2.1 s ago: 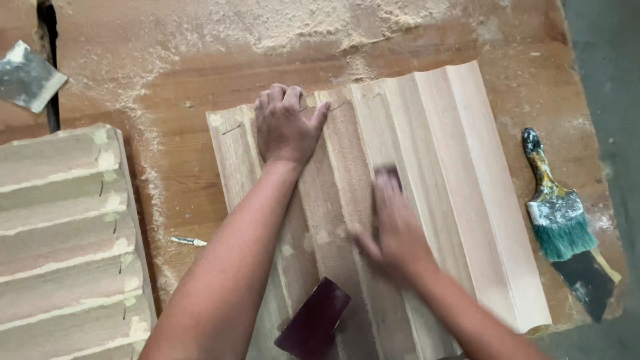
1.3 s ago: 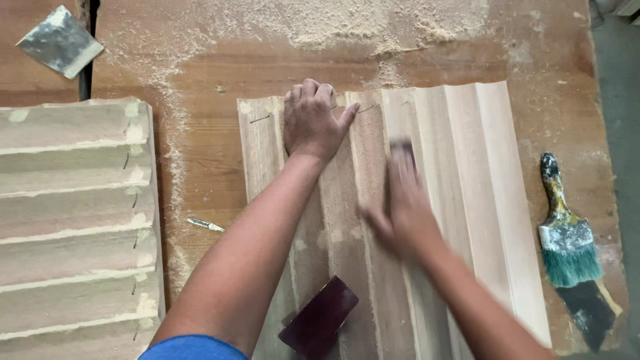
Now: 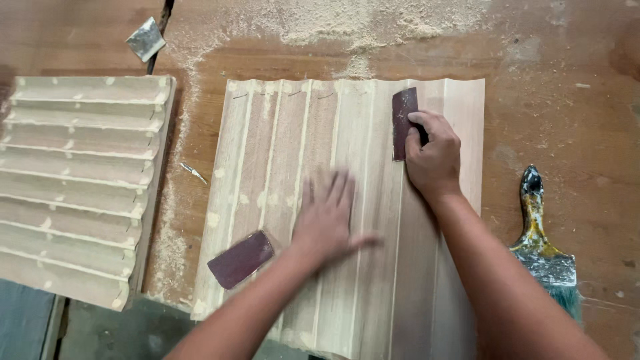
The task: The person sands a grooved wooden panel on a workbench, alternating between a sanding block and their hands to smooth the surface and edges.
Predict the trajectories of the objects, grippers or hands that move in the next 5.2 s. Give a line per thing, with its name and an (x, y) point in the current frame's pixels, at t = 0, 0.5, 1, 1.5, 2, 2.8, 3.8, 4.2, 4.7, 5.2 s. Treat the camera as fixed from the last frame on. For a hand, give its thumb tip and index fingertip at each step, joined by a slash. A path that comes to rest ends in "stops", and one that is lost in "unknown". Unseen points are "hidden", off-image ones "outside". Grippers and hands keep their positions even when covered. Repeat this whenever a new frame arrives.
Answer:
narrow maroon sanding block: (404, 123) (347, 185) (355, 215) (365, 115) (366, 121) (362, 151) (358, 189) (362, 143) (361, 134) (360, 99)
left hand: (389, 241)/(353, 181) (390, 253)/(342, 195) (361, 232)/(354, 193) (418, 147)/(364, 98) (419, 157)/(369, 105) (413, 203)/(367, 135) (434, 215)/(369, 175) (426, 160)/(376, 133) (420, 144)/(376, 117) (416, 106)/(377, 82)
right hand: (415, 130)/(409, 116) (362, 187)/(356, 171) (402, 102)/(424, 70) (396, 104)/(422, 79) (395, 104)/(420, 78) (399, 104)/(423, 76) (399, 105)/(421, 78) (400, 105)/(423, 76) (398, 105)/(419, 78) (409, 108)/(421, 79)

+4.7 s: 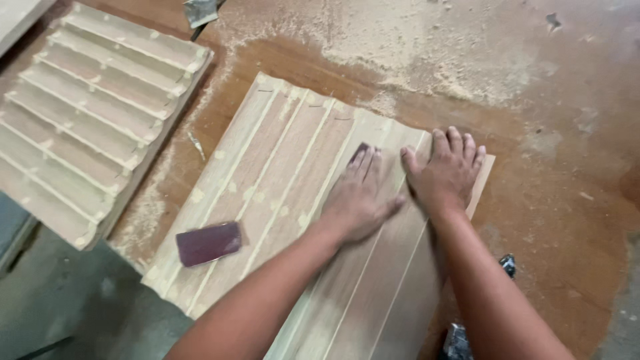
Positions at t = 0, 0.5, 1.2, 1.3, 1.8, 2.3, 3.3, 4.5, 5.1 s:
narrow maroon sanding block: (359, 166) (371, 133) (370, 135) (367, 142) (357, 167) (372, 129) (363, 158) (342, 198) (356, 165)
left hand: (408, 197)/(379, 155) (418, 159)/(393, 123) (408, 166)/(388, 127) (406, 182)/(382, 138) (396, 223)/(373, 163) (415, 166)/(386, 120) (407, 210)/(377, 152) (381, 258)/(356, 195) (394, 230)/(373, 161)

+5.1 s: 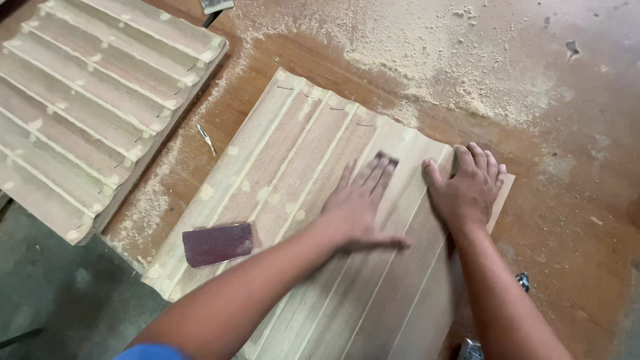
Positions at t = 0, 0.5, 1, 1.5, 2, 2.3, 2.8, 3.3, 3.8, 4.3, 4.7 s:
narrow maroon sanding block: (377, 174) (374, 180) (388, 166) (404, 142) (384, 159) (372, 190) (381, 178) (397, 149) (403, 136) (390, 157) (323, 257)
left hand: (415, 245)/(392, 171) (410, 251)/(388, 177) (428, 221)/(405, 156) (443, 180)/(415, 128) (416, 220)/(397, 151) (394, 264)/(379, 184) (413, 249)/(391, 170) (434, 210)/(409, 140) (442, 189)/(415, 128) (423, 222)/(410, 147) (344, 205)/(335, 146)
right hand: (427, 164)/(457, 148) (424, 163)/(455, 148) (425, 164)/(457, 150) (426, 167)/(455, 150) (422, 163)/(452, 148) (424, 164)/(452, 147) (424, 162)/(453, 147) (423, 163)/(453, 148) (426, 161)/(455, 146) (425, 162)/(456, 147) (398, 197)/(425, 179)

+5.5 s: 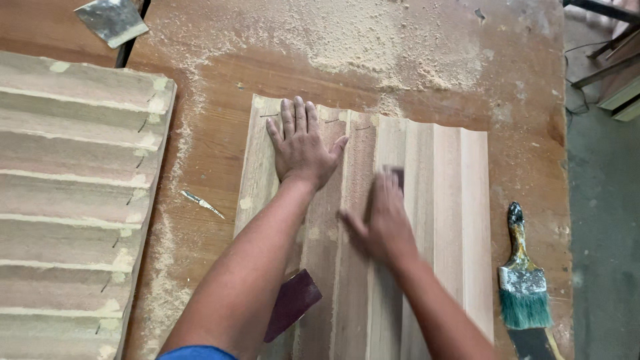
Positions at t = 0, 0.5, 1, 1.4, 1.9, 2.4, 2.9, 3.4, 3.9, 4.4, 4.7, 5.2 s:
narrow maroon sanding block: (391, 195) (392, 163) (389, 130) (389, 131) (384, 201) (383, 193) (383, 149) (385, 135) (382, 159) (385, 180) (385, 153) (384, 186)
right hand: (338, 207)/(379, 172) (342, 171)/(383, 137) (343, 139)/(385, 106) (343, 148)/(381, 106) (352, 233)/(384, 181) (351, 219)/(382, 175) (353, 169)/(383, 130) (350, 158)/(385, 118) (352, 187)/(384, 143) (350, 212)/(386, 164) (348, 186)/(384, 138) (348, 221)/(386, 171)

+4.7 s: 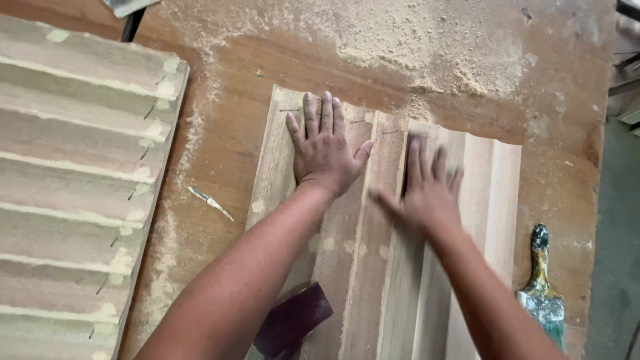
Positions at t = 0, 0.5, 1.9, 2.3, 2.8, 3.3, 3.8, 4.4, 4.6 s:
narrow maroon sanding block: (414, 163) (410, 199) (415, 138) (415, 137) (418, 146) (414, 134) (412, 161) (414, 174) (406, 254)
right hand: (369, 194)/(411, 144) (366, 232)/(411, 180) (373, 161)/(415, 117) (372, 164)/(416, 117) (375, 185)/(416, 127) (374, 158)/(418, 107) (368, 192)/(415, 136) (371, 209)/(415, 149) (368, 289)/(408, 227)

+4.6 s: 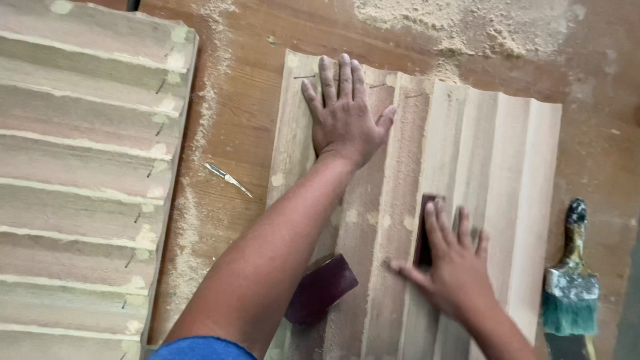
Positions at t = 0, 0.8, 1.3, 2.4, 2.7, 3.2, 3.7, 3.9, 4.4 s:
narrow maroon sanding block: (429, 230) (436, 148) (434, 184) (437, 145) (435, 186) (431, 220) (459, 103) (521, 165) (496, 203)
left hand: (395, 108)/(353, 60) (393, 107)/(352, 59) (394, 108)/(352, 59) (395, 106)/(352, 59) (394, 107)/(353, 60) (396, 107)/(355, 58) (399, 101)/(357, 55) (401, 96)/(363, 49) (479, 209)/(445, 140)
right hand: (389, 265)/(431, 202) (388, 187)/(435, 121) (386, 233)/(433, 160) (392, 184)/(437, 112) (388, 231)/(433, 156) (390, 264)/(432, 193) (463, 120)/(454, 89) (518, 184)/(523, 154) (495, 221)/(499, 196)

